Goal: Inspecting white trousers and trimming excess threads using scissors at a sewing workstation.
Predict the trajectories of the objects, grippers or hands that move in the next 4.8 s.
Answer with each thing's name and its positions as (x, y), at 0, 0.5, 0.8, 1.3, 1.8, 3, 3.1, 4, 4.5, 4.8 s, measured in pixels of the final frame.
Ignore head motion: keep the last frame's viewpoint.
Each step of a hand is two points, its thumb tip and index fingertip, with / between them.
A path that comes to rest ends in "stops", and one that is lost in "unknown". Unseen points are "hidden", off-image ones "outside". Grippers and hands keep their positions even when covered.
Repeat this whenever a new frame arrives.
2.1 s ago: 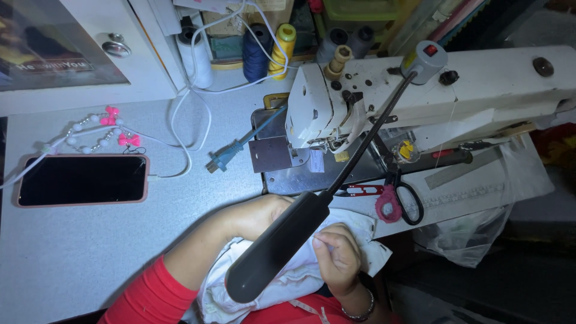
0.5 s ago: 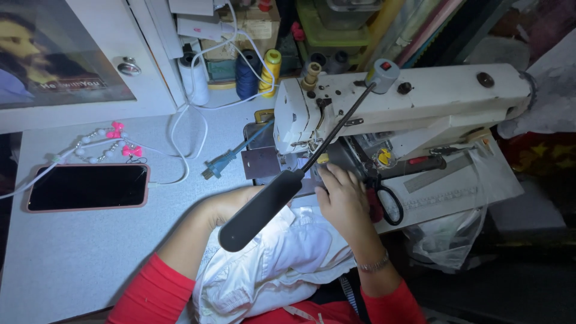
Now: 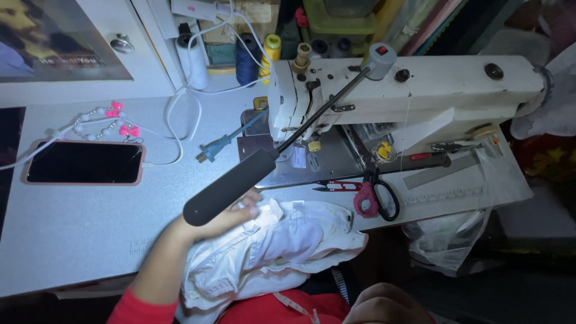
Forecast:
white trousers: (270, 252) (281, 249) (266, 263) (261, 258) (256, 259) (250, 267) (250, 267) (260, 276) (266, 297) (273, 310)
left hand: (255, 219)/(259, 198) (262, 247)/(251, 213) (247, 237)/(256, 225) (240, 221)/(248, 216) (238, 216)/(249, 217) (251, 244)/(248, 241) (254, 251)/(252, 252) (274, 284)/(277, 266) outside outside

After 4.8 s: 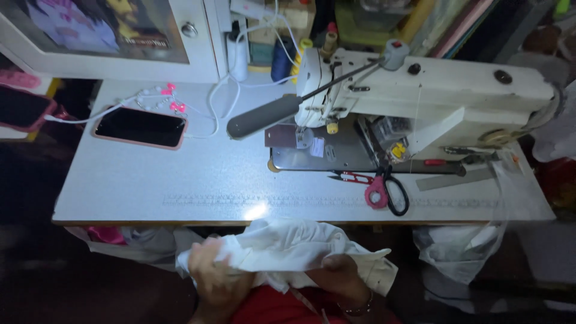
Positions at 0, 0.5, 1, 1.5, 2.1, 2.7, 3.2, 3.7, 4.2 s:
white trousers: (284, 252) (258, 252) (263, 201) (255, 201) (256, 204) (246, 203) stops
left hand: (255, 264)/(230, 254) (170, 248)/(159, 228) (221, 160)/(214, 139) (266, 179)/(266, 175) (263, 160)/(266, 157) (295, 195)/(300, 174) (291, 193)/(289, 186) stops
right hand: (326, 261)/(296, 241) (322, 269)/(311, 267) (300, 196)/(279, 191) (317, 229)/(307, 209) (316, 197)/(314, 193) (312, 198)/(317, 194) (310, 210)/(307, 197) (307, 189)/(306, 191) (307, 189)/(305, 196)

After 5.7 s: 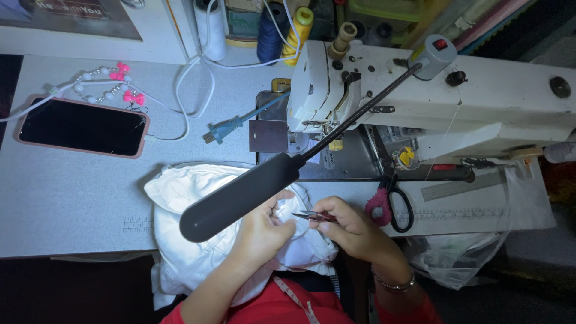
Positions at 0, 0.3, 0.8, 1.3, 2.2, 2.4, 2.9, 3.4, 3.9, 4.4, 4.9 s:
red thread snips: (317, 216) (309, 213) (302, 210) (302, 210) (299, 213) (314, 205) (304, 209) (307, 208) (307, 207) (305, 211) (305, 211)
left hand: (291, 222)/(293, 196) (291, 222)/(293, 196) (291, 223)/(293, 203) (296, 217)/(285, 204) (289, 221)/(283, 209) (292, 224)/(283, 220) (295, 219)/(282, 221) (298, 209)/(285, 210) (296, 217)/(284, 216) stops
right hand: (319, 226)/(313, 213) (304, 220)/(306, 204) (305, 212)/(310, 203) (306, 212)/(304, 203) (299, 213)/(297, 206) (308, 209)/(307, 198) (305, 213)/(306, 203) stops

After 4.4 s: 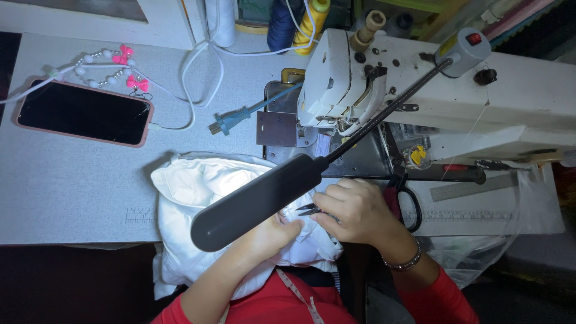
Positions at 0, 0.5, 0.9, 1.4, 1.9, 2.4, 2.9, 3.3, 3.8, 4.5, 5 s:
white trousers: (236, 230) (236, 231) (235, 231) (235, 231) (234, 232) (235, 231) (233, 231) (234, 232) (233, 237) (230, 238) (214, 239)
red thread snips: (312, 210) (312, 209) (310, 210) (311, 209) (309, 210) (302, 212) (350, 189) (358, 195) stops
left hand: (298, 221)/(288, 208) (300, 217)/(291, 210) (301, 215)/(292, 208) (300, 217)/(292, 203) (299, 218)/(292, 201) (298, 222)/(289, 212) (292, 216)/(298, 196) (293, 215)/(297, 216) (301, 217)/(295, 205) (290, 217)/(291, 219) (276, 230)/(277, 228)
right hand: (313, 212)/(310, 199) (311, 212)/(309, 199) (312, 212)/(311, 200) (310, 212)/(310, 199) (309, 213)/(307, 201) (305, 212)/(303, 206) (350, 197)/(353, 186) (309, 217)/(312, 218) (307, 223)/(314, 205) (307, 224)/(317, 206) (309, 251)/(293, 241)

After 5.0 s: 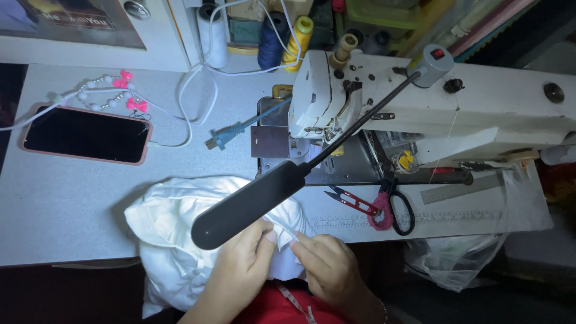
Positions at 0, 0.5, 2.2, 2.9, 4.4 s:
white trousers: (216, 248) (218, 246) (195, 282) (192, 239) (196, 230)
red thread snips: (352, 200) (352, 200) (352, 200) (352, 200) (359, 180)
left hand: (275, 236)/(275, 234) (263, 231)/(256, 197) outside (291, 221)/(268, 197) (281, 209)/(261, 179)
right hand: (307, 254)/(291, 246) (287, 225)/(292, 190) (297, 192)/(286, 179) (297, 192)/(293, 182) (361, 188)/(357, 171)

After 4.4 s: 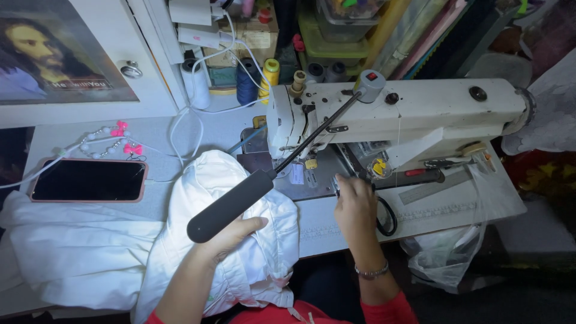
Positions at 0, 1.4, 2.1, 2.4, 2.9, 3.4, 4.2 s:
red thread snips: (337, 186) (345, 201) stops
small metal razor blade: (311, 179) (322, 233) (292, 207) (294, 207) (285, 215) (278, 219) (279, 220)
left hand: (268, 218)/(249, 196) (260, 220)/(251, 196) (277, 218)/(269, 217) (271, 214)/(271, 208) (271, 214)/(269, 206) (262, 221)/(268, 212) (261, 227)/(271, 214)
right hand: (341, 193)/(335, 179) (328, 239)/(327, 235) (293, 207)/(291, 206) (290, 211)/(288, 209) (283, 214)/(285, 225) (279, 220)/(282, 231) (285, 221)/(288, 233)

